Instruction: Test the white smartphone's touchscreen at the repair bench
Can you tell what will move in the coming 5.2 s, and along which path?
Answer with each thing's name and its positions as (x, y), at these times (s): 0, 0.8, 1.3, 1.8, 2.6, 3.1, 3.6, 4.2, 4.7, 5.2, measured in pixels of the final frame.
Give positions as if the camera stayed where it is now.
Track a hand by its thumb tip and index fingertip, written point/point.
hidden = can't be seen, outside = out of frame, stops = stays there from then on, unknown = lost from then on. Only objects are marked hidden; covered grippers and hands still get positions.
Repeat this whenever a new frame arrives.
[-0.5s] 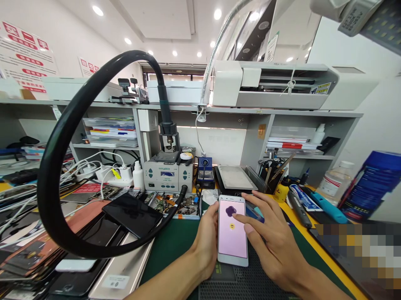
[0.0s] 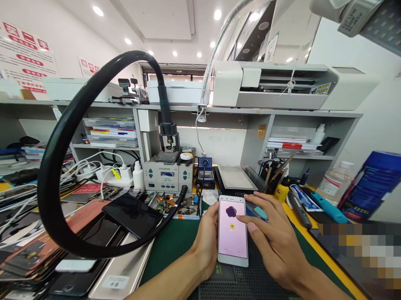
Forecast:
right hand: (253, 226)/(238, 219) (250, 225)/(237, 215) (246, 227)/(232, 212) (250, 224)/(236, 210) (243, 229)/(229, 213) (249, 227)/(235, 219) (247, 228)/(233, 217) (250, 226)/(236, 213) (250, 226)/(236, 212) (248, 226)/(236, 219)

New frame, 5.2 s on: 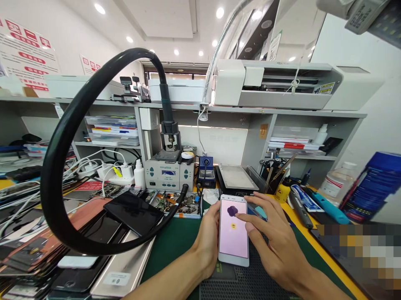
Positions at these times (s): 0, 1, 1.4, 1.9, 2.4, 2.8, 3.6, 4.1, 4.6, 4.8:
white smartphone with pink screen: (234, 229) (234, 229) (234, 230) (234, 230) (234, 230) (233, 229) (236, 222) (239, 220) (238, 222) (237, 223)
left hand: (223, 200)/(242, 206) (223, 200)/(243, 207) (223, 200)/(243, 207) (223, 200)/(242, 207) (223, 199)/(242, 207) (221, 198)/(242, 210) (223, 194)/(246, 207) (229, 192)/(253, 213) (227, 197)/(250, 212) (224, 198)/(249, 213)
right hand: (250, 226)/(238, 218) (252, 224)/(238, 212) (250, 226)/(235, 211) (251, 225)/(238, 211) (251, 226)/(238, 213) (263, 216)/(253, 209) (251, 231)/(231, 205) (252, 228)/(231, 208) (244, 224)/(231, 203) (243, 223)/(230, 204)

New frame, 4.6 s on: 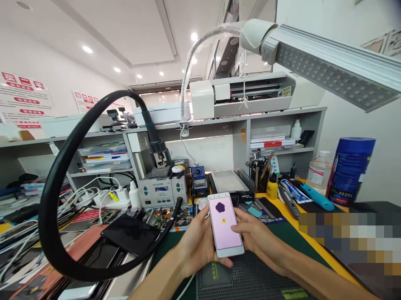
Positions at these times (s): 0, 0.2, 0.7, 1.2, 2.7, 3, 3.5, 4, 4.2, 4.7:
right hand: (230, 225)/(219, 208) (228, 225)/(218, 208) (223, 236)/(219, 214) (223, 235)/(220, 213) (223, 235)/(218, 215) (224, 236)/(218, 214) (226, 233)/(219, 216) (223, 231)/(219, 217) (229, 236)/(220, 217) (227, 241)/(220, 219)

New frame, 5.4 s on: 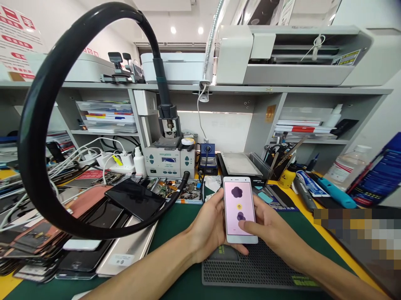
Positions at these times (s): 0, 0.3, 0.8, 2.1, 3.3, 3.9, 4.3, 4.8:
right hand: (236, 220)/(234, 201) (234, 214)/(233, 199) (239, 223)/(235, 201) (238, 225)/(232, 195) (242, 225)/(231, 193) (242, 226)/(232, 195) (242, 225)/(233, 197) (240, 222)/(233, 195)

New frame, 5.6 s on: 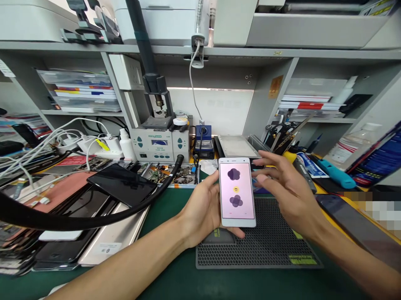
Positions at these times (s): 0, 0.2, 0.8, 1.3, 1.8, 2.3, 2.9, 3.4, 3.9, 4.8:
right hand: (259, 176)/(254, 156) (267, 206)/(250, 193) (266, 218)/(249, 209) (267, 219)/(249, 211) (262, 217)/(246, 208) (263, 214)/(245, 207) (268, 219)/(252, 215) (266, 219)/(250, 215) (265, 218)/(250, 214) (266, 217)/(248, 211)

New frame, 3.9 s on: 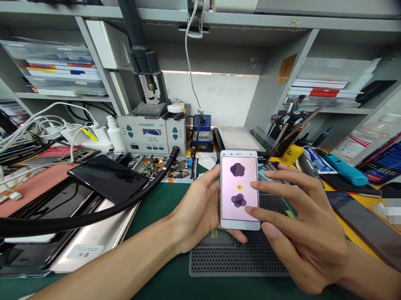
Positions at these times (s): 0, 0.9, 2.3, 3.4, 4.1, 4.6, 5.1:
right hand: (272, 221)/(254, 216) (272, 220)/(252, 211) (267, 223)/(247, 213) (265, 220)/(246, 209) (274, 224)/(255, 219) (265, 221)/(245, 209) (270, 221)/(251, 214)

